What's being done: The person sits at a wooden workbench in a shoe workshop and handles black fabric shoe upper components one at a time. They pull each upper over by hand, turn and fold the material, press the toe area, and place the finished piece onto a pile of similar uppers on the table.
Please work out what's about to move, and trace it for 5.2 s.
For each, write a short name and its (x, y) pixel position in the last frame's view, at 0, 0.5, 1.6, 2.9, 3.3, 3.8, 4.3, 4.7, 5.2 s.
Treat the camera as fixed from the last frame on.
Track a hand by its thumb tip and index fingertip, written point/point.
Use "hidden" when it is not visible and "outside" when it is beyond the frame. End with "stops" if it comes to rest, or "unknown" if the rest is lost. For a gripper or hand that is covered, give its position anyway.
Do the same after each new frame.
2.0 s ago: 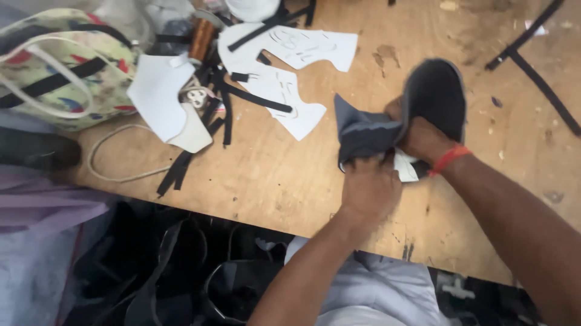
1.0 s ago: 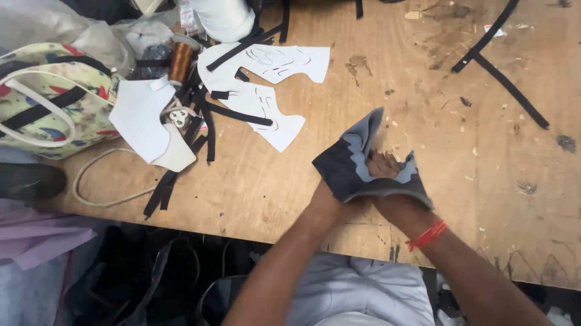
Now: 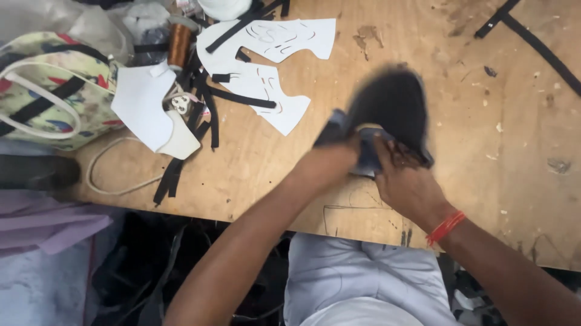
black and grey shoe upper: (381, 118) (374, 141) (384, 134) (393, 152) (331, 144) (357, 153) (359, 151) (347, 143) (355, 160)
left hand: (350, 164)/(354, 141) (352, 181)/(359, 156) (371, 151)/(371, 142) (409, 239)/(410, 239) (337, 162)/(339, 157) (366, 176)/(365, 141) (356, 158)/(361, 139) (351, 154)/(358, 138) (340, 176)/(346, 150)
right hand: (380, 171)/(380, 140) (380, 180)/(367, 153) (391, 168)/(382, 144) (363, 185)/(360, 159) (361, 170)/(361, 155) (377, 164)/(367, 148) (380, 159)/(370, 147) (373, 170)/(367, 160) (370, 196)/(370, 180)

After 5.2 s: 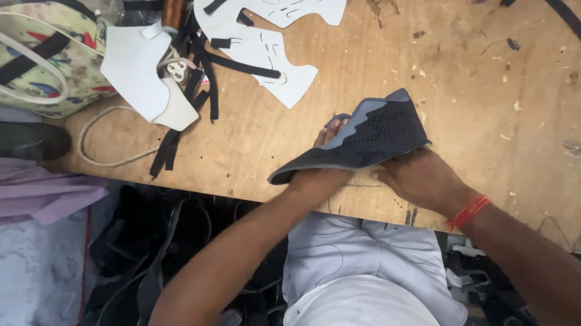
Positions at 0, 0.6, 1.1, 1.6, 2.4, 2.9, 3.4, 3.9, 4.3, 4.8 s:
black and grey shoe upper: (363, 140) (357, 135) (362, 134) (338, 138) (379, 132) (394, 126) (406, 121) (405, 120) (402, 118) (399, 131)
left hand: (346, 157)/(353, 129) (348, 155)/(346, 122) (351, 196)/(352, 179) (356, 192)/(363, 162) (343, 158)/(350, 136) (348, 140)/(355, 115) (354, 161)/(364, 140) (356, 159)/(362, 140) (359, 162)/(362, 138) (381, 179)/(366, 148)
right hand: (377, 179)/(378, 162) (352, 187)/(355, 144) (354, 168)/(344, 142) (364, 174)/(363, 154) (360, 162)/(344, 142) (383, 146)/(368, 122) (384, 120)/(378, 109) (386, 118)/(380, 101) (393, 132)/(384, 116) (401, 143)/(390, 118)

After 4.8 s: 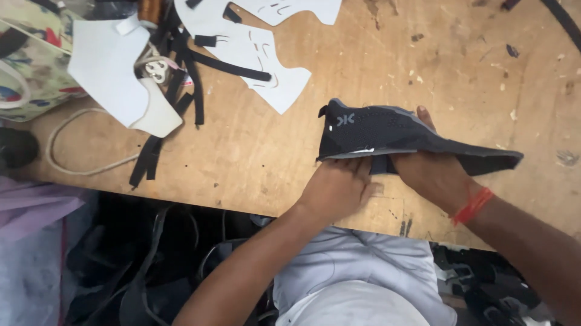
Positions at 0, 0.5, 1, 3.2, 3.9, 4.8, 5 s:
black and grey shoe upper: outside outside outside outside (425, 81) (332, 147) (390, 204)
black shoe upper with grey logo: hidden hidden hidden outside (286, 65) stops
left hand: (381, 188)/(364, 155) (389, 196)/(375, 151) (388, 223)/(375, 182) outside (363, 208)/(373, 160) (299, 270)/(325, 213) (365, 304)/(381, 261)
right hand: (402, 150)/(391, 124) (403, 174)/(377, 156) (371, 174)/(352, 159) (400, 90)/(427, 50) (506, 149)/outside (559, 262)/(556, 243) (549, 300)/(542, 276)

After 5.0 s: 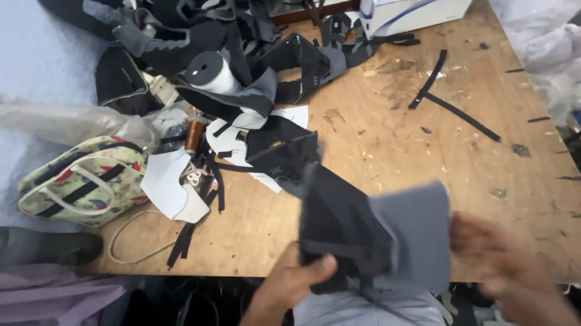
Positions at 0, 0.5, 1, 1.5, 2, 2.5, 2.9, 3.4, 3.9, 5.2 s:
black and grey shoe upper: (363, 235) (285, 156) (359, 182) (366, 182) (365, 162) (375, 185) (375, 183) (384, 191) (350, 176) (351, 185)
left hand: (329, 261)/(342, 244) (308, 199)/(318, 172) (352, 221)/(338, 202) (357, 212)/(348, 195) (356, 210)/(345, 189) (356, 215)/(354, 200) (356, 210)/(355, 198) (359, 212)/(358, 211) (336, 207)/(338, 199) (331, 183)/(340, 176)
right hand: (488, 274)/(481, 261) (396, 259)/(386, 245) (367, 204)/(362, 193) (358, 197)/(360, 195) (354, 184)/(363, 181) (372, 206)/(374, 207) (366, 205)/(365, 203) (359, 215)/(357, 208) (365, 221)/(353, 198) (364, 211)/(353, 194)

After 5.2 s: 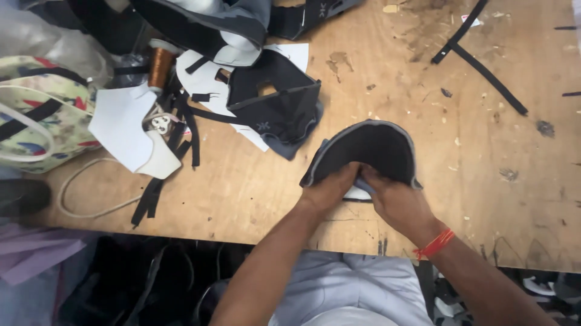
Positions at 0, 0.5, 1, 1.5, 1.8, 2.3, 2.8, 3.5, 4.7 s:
black and grey shoe upper: (363, 156) (385, 184) (390, 171) (392, 168) (395, 170) (324, 167) (336, 174) (346, 170) (357, 182)
left hand: (342, 154)/(353, 145) (371, 195)/(375, 174) (364, 204)/(369, 187) (368, 205)/(375, 189) (370, 210)/(379, 195) (332, 163)/(333, 152) (340, 188)/(345, 168) (355, 168)/(355, 154) (351, 204)/(355, 178)
right hand: (376, 191)/(366, 169) (392, 187)/(375, 166) (395, 177)/(385, 160) (412, 188)/(401, 177) (392, 182)/(384, 170) (358, 196)/(355, 167) (364, 187)/(355, 163) (377, 181)/(370, 168) (374, 199)/(369, 187)

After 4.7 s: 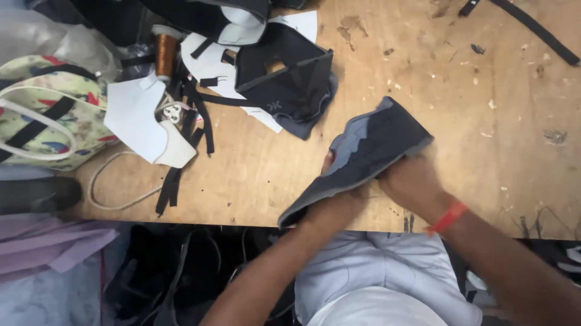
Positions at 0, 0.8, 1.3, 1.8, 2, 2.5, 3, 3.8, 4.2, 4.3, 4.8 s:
black and grey shoe upper: (363, 158) (318, 181) (381, 154) (391, 157) (396, 152) (414, 142) (419, 144) (426, 153) (421, 162) (426, 153) (393, 161)
left hand: (358, 182)/(360, 155) (373, 184)/(360, 159) (347, 174)/(344, 154) (345, 171)/(344, 153) (355, 170)/(352, 151) (376, 166)/(376, 152) (377, 162)/(377, 149) (397, 198)/(386, 164) (413, 217)/(403, 162) (418, 222)/(405, 162) (402, 230)/(393, 192)
right hand: (382, 175)/(377, 163) (368, 151)/(358, 140) (369, 163)/(356, 144) (363, 173)/(353, 144) (371, 160)/(368, 136) (393, 142)/(392, 126) (399, 146)/(395, 131) (418, 165)/(406, 143) (423, 207)/(398, 195) (421, 179)/(399, 159) (376, 190)/(370, 180)

